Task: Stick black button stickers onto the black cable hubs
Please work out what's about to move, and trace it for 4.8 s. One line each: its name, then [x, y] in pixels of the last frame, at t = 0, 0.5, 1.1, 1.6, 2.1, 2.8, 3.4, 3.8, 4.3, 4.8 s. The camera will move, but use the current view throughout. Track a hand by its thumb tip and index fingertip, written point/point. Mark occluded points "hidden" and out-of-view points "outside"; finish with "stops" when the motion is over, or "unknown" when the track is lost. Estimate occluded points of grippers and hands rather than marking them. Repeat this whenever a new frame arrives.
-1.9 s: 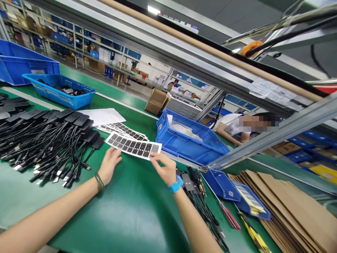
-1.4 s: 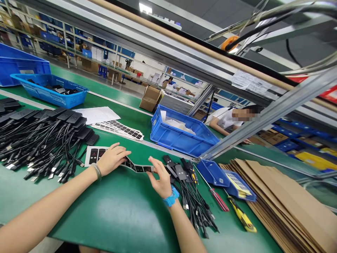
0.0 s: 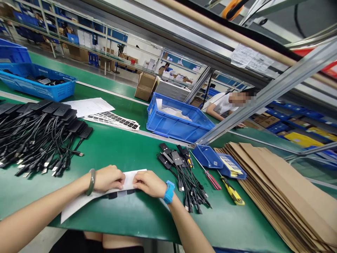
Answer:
white sheet of black button stickers: [105, 190] [111, 187] [112, 187] [113, 182] [118, 173] [127, 144] [125, 139] stops
black button sticker: hidden hidden hidden hidden [155, 182] [183, 144] [150, 146] [146, 153] [135, 164] [134, 166]
black cable hub: hidden hidden hidden hidden hidden hidden [91, 132] [114, 135] [130, 166] [131, 168]
black button sticker: hidden hidden hidden hidden [147, 179] [147, 143] [142, 139] stops
black button sticker: hidden hidden hidden hidden [138, 178] [140, 143] [137, 139] stops
black button sticker: hidden hidden hidden hidden [129, 175] [134, 143] [132, 139] stops
left hand: [122, 185]/[120, 188] [103, 183]/[99, 187] [86, 181]/[80, 185] [86, 173]/[82, 174] [85, 156]/[79, 160] [95, 139]/[95, 142] [90, 137]/[89, 132] [115, 144]/[116, 141] [131, 173]/[130, 161] [132, 176]/[132, 163]
right hand: [134, 187]/[135, 188] [136, 188]/[139, 193] [138, 189]/[140, 192] [142, 182]/[142, 187] [159, 173]/[159, 172] [191, 149]/[190, 150] [158, 145]/[158, 147] [155, 149]/[155, 151] [139, 156]/[141, 158] [140, 158]/[141, 161]

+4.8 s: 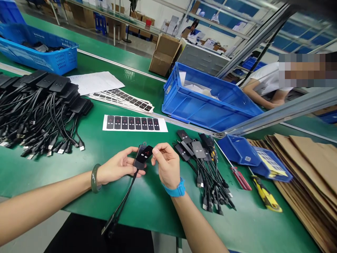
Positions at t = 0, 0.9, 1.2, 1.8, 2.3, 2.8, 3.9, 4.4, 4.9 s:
black button sticker: [145, 154] [143, 159] [143, 159] [143, 160] [137, 153] [142, 153] [196, 140] stops
black cable hub: [141, 157] [142, 160] [142, 160] [142, 160] [137, 154] [141, 153] [196, 140] stops
black button sticker: [156, 124] [156, 124] [156, 124] [156, 124] [156, 124] [156, 124] [158, 130] [159, 129] [151, 141]
black cable hub: hidden hidden hidden hidden hidden hidden hidden [65, 92] [87, 93]
left hand: [143, 169]/[143, 152] [143, 167]/[144, 154] [143, 169]/[144, 154] [144, 170]/[144, 156] [140, 154]/[138, 151] [138, 152]/[141, 144] [129, 142]/[128, 131] [73, 100]/[65, 88] [95, 110]/[97, 107]
right hand: [153, 149]/[155, 151] [147, 150]/[150, 152] [147, 150]/[150, 152] [147, 151]/[152, 146] [137, 158]/[138, 140] [132, 160]/[142, 137] [160, 124]/[162, 125] [167, 132]/[167, 133] [160, 139]/[160, 141]

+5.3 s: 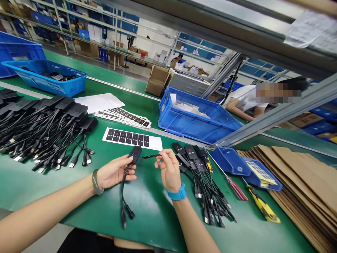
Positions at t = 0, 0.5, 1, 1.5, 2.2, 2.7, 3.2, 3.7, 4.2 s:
black button sticker: [152, 156] [146, 165] [143, 171] [142, 171] [143, 171] [142, 170] [142, 171] [137, 165] [152, 154]
black cable hub: [134, 155] [139, 167] [141, 171] [141, 171] [142, 171] [142, 171] [141, 171] [137, 166] [152, 154]
left hand: [135, 161]/[135, 159] [143, 178]/[142, 163] [142, 185]/[145, 168] [143, 185]/[145, 168] [143, 183]/[145, 168] [142, 183]/[145, 166] [142, 179]/[144, 166] [138, 167]/[137, 165] [134, 161]/[136, 152]
right hand: [163, 152]/[161, 156] [151, 158]/[152, 161] [146, 161]/[148, 165] [146, 161]/[148, 165] [146, 162]/[148, 166] [145, 162]/[147, 166] [142, 166]/[148, 158] [138, 169]/[133, 159] [151, 162]/[154, 146]

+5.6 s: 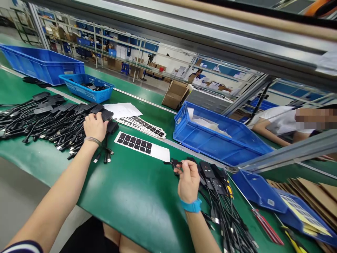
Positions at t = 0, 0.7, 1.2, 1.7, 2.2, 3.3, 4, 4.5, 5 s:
black button sticker: [172, 163] [172, 168] [165, 168] [165, 170] [166, 171] [164, 172] [157, 169] [178, 165] [178, 163]
black cable hub: [105, 115] [154, 148] [163, 168] [165, 170] [165, 171] [164, 172] [157, 169] [178, 165] [178, 163]
left hand: [107, 119]/[100, 112] [141, 155]/[141, 153] [159, 188]/[159, 173] [160, 185]/[161, 175] [160, 186]/[161, 177] [157, 184]/[159, 177] [156, 175]/[151, 171] [143, 164]/[147, 156] [138, 161]/[138, 151]
right hand: [184, 161]/[181, 164] [179, 163]/[177, 166] [165, 167]/[166, 169] [163, 167]/[164, 170] [163, 168]/[163, 171] [155, 172]/[163, 162] [151, 176]/[152, 160] [174, 169]/[176, 155] [151, 147]/[151, 145]

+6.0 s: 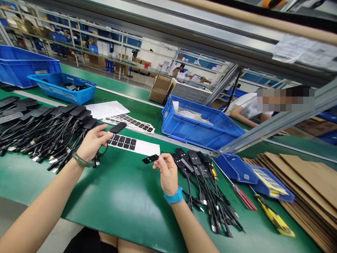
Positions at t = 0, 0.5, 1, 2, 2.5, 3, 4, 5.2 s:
black button sticker: [151, 159] [156, 165] [149, 163] [146, 169] [147, 168] [152, 163] [149, 167] [155, 162]
black cable hub: [117, 129] [142, 168] [142, 170] [143, 173] [144, 171] [146, 171] [146, 172] [148, 174]
left hand: [113, 136]/[111, 131] [146, 177]/[147, 169] [145, 182]/[147, 166] [145, 184]/[148, 168] [146, 181]/[149, 169] [149, 179]/[147, 169] [148, 181]/[148, 170] [148, 183]/[150, 173]
right hand: [159, 156]/[159, 159] [160, 158]/[162, 161] [156, 161]/[156, 165] [149, 164]/[152, 167] [150, 163]/[152, 166] [158, 161]/[159, 163] [152, 162]/[154, 165] [165, 160]/[166, 161]

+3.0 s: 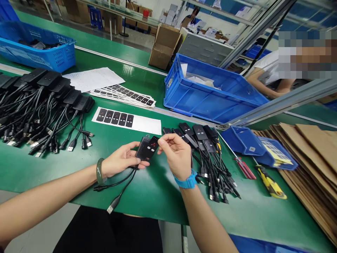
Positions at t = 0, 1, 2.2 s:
right hand: [159, 139]/[160, 142] [151, 141]/[153, 144] [167, 137]/[168, 138]

